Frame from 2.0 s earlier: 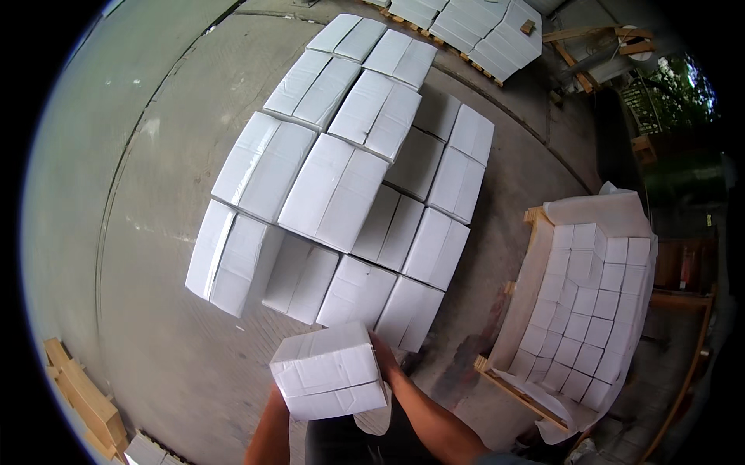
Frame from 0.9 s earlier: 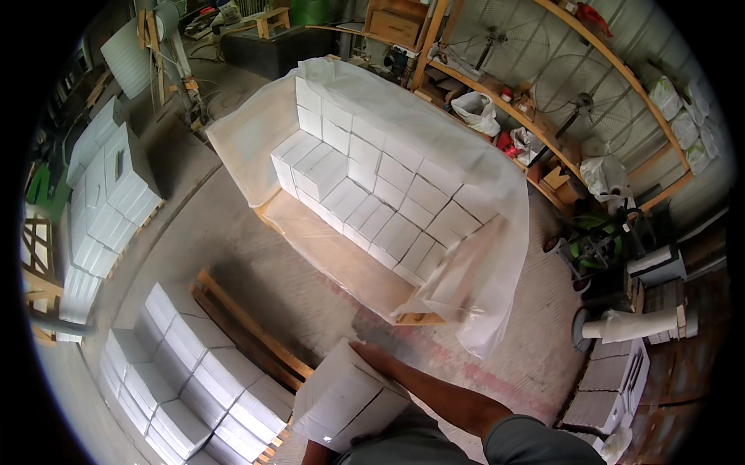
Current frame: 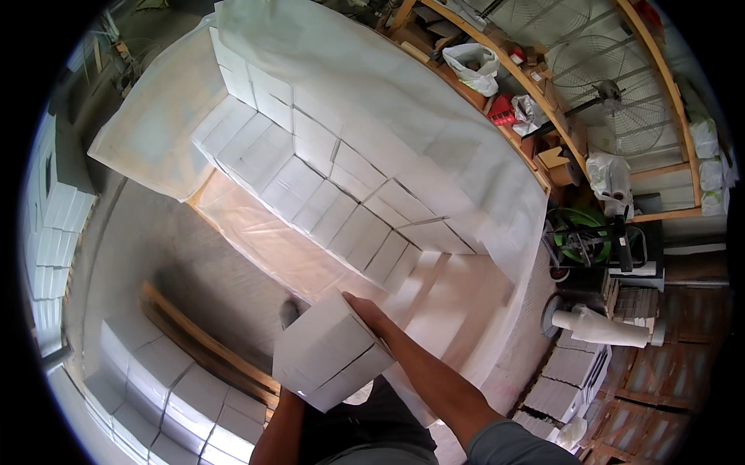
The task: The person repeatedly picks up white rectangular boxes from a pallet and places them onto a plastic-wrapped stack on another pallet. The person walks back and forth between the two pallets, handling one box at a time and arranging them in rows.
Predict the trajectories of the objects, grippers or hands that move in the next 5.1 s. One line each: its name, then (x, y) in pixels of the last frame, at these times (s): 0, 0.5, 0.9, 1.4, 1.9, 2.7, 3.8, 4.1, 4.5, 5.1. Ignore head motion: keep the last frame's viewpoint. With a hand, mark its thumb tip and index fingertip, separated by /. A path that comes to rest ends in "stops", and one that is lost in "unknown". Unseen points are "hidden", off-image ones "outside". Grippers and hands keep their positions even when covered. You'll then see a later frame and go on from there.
white cardboard box: (329, 351) (371, 305) (394, 288) (395, 272) (405, 262) (386, 281) stops
left hand: (299, 348)/(311, 344) (343, 306)/(352, 303) (368, 302)/(375, 300) (360, 301)/(372, 299) (375, 287)/(388, 282) (246, 340)/(253, 345) outside outside outside outside
right hand: (347, 294)/(345, 307) (382, 253)/(378, 267) (400, 242)/(400, 255) (384, 264)/(393, 251) (382, 269)/(388, 256) (354, 301)/(357, 300) (371, 430)/(369, 425) (377, 423)/(379, 420) (336, 454)/(340, 450) outside

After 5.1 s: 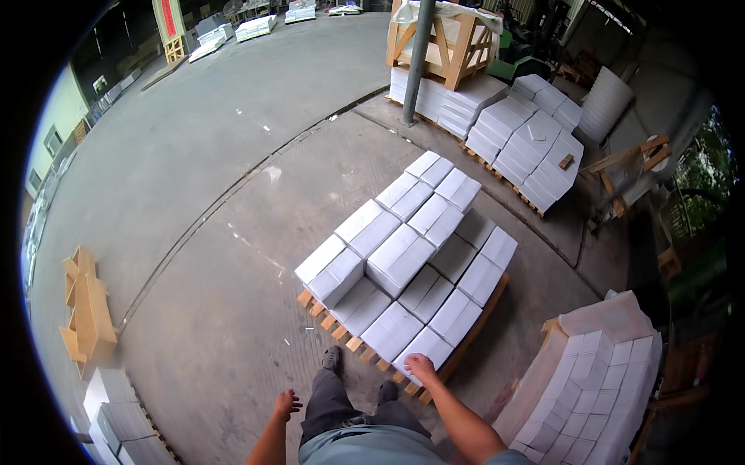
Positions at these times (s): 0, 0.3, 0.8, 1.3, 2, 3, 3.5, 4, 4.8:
white cardboard box: (329, 270) (329, 270) (326, 274) (330, 292) (325, 302) (354, 398) (425, 464) (493, 448) (540, 437)
left hand: (291, 390)/(295, 393) (286, 328)/(294, 337) (306, 287)/(318, 293) (313, 284)/(322, 287) (310, 283)/(319, 287) (346, 367)/(350, 373) (437, 455)/(441, 452) (498, 418)/(495, 421) (547, 412)/(546, 418)
right hand: (408, 360)/(407, 360) (361, 303)/(367, 298) (340, 260)/(350, 250) (352, 290)/(361, 296) (363, 289)/(357, 295) (415, 417)/(395, 417) outside outside/(519, 460) (568, 448)/(559, 442)

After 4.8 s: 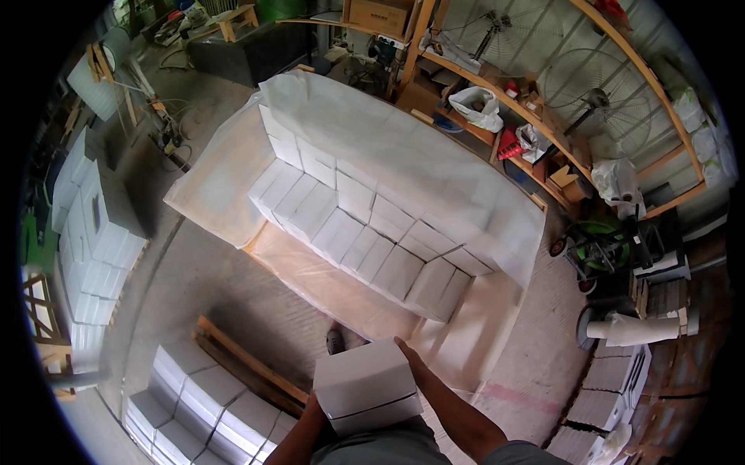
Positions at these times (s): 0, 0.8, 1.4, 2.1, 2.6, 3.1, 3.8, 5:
white cardboard box: (365, 387) (370, 313) (392, 290) (402, 266) (395, 250) (347, 353) stops
left hand: (330, 372)/(342, 365) (353, 323)/(361, 320) (383, 316)/(390, 310) (395, 295)/(405, 289) (357, 311)/(364, 318) (276, 352)/(281, 359) (306, 413)/(315, 415) outside
right hand: (400, 339)/(385, 351) (382, 269)/(378, 281) (406, 259)/(411, 269) (390, 281)/(392, 268) (390, 277)/(391, 264) (387, 321)/(389, 325) (417, 343)/(416, 345) (364, 382)/(369, 377)

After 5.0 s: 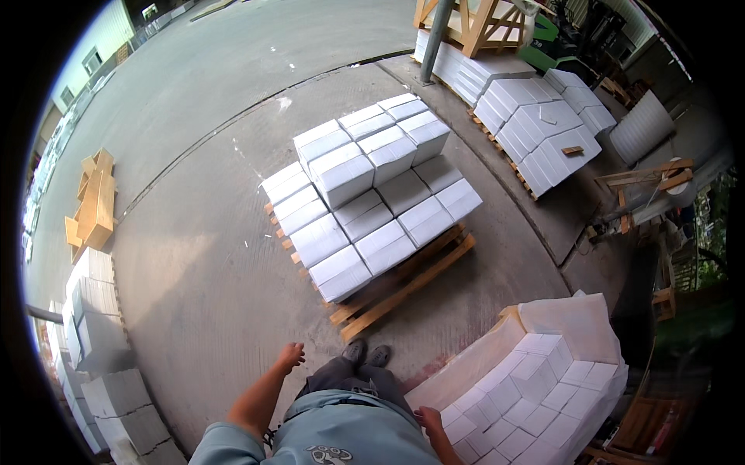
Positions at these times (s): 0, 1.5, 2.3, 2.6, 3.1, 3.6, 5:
white cardboard box: (342, 173) (342, 173) (342, 175) (340, 179) (320, 184) (315, 192) (370, 409)
left hand: (301, 345)/(303, 349) (246, 267)/(250, 274) (323, 176)/(324, 188) (318, 183)/(323, 194) (286, 185)/(299, 194) (289, 185)/(301, 187) (378, 357)/(374, 366)
right hand: (422, 407)/(419, 408) (362, 307)/(361, 307) (354, 160)/(366, 156) (351, 158)/(363, 157) (322, 166)/(333, 162) (330, 164)/(336, 179) (402, 439)/(386, 441)

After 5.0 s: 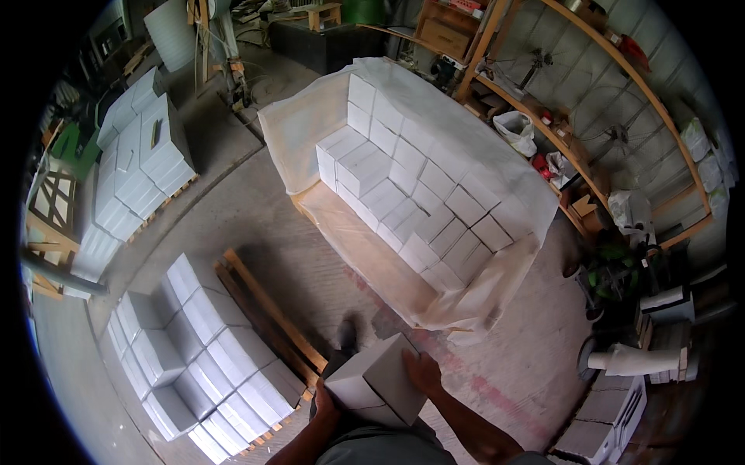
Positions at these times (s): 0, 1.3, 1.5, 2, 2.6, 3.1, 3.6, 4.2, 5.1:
white cardboard box: (378, 381) (375, 236) (376, 222) (383, 179) (389, 198) (390, 192) (378, 190) stops
left hand: (321, 378)/(336, 376) (330, 240)/(344, 246) (335, 226)/(345, 232) (348, 211)/(358, 220) (366, 215)/(372, 212) (343, 231)/(343, 241) (288, 268)/(290, 278) (283, 302)/(290, 308) (355, 426)/(365, 424)
right hand: (405, 351)/(417, 359) (398, 212)/(406, 226) (395, 199)/(402, 211) (394, 180)/(401, 180) (398, 196)/(400, 204) (395, 197)/(398, 208) (402, 278)/(405, 286) (408, 283)/(407, 291) (365, 279)/(372, 282)

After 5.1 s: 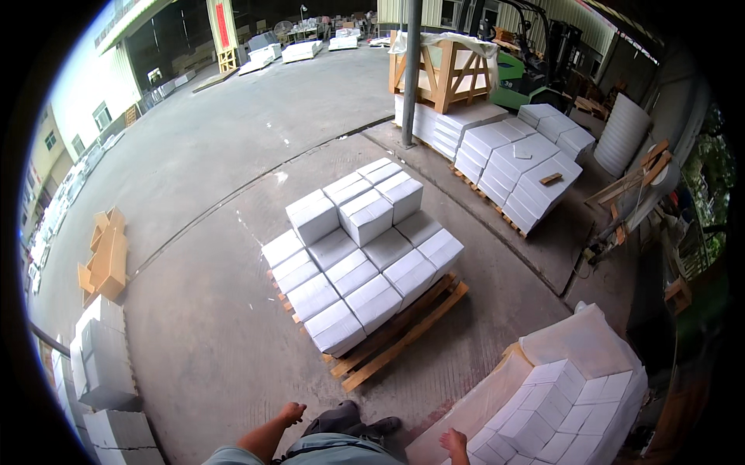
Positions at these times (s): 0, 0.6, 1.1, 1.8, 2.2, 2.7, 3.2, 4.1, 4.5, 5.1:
white cardboard box: (313, 215) (313, 215) (313, 215) (313, 215) (313, 215) (308, 218) (293, 222) (250, 284) (250, 329) (280, 419)
left hand: (303, 406)/(302, 413) (236, 397)/(240, 403) (217, 378)/(222, 384) (216, 293)/(220, 300) (265, 230)/(268, 245) (290, 216)/(294, 229) (267, 227)/(279, 232) (247, 254)/(250, 269) (270, 293)/(270, 305) (298, 377)/(298, 392)
right hand: (448, 428)/(444, 433) (373, 421)/(374, 424) (321, 391)/(324, 396) (308, 284)/(310, 289) (311, 227)/(320, 228) (314, 202)/(325, 199) (283, 207)/(292, 203) (275, 284)/(268, 297) (260, 356)/(255, 361) (297, 457)/(287, 456)

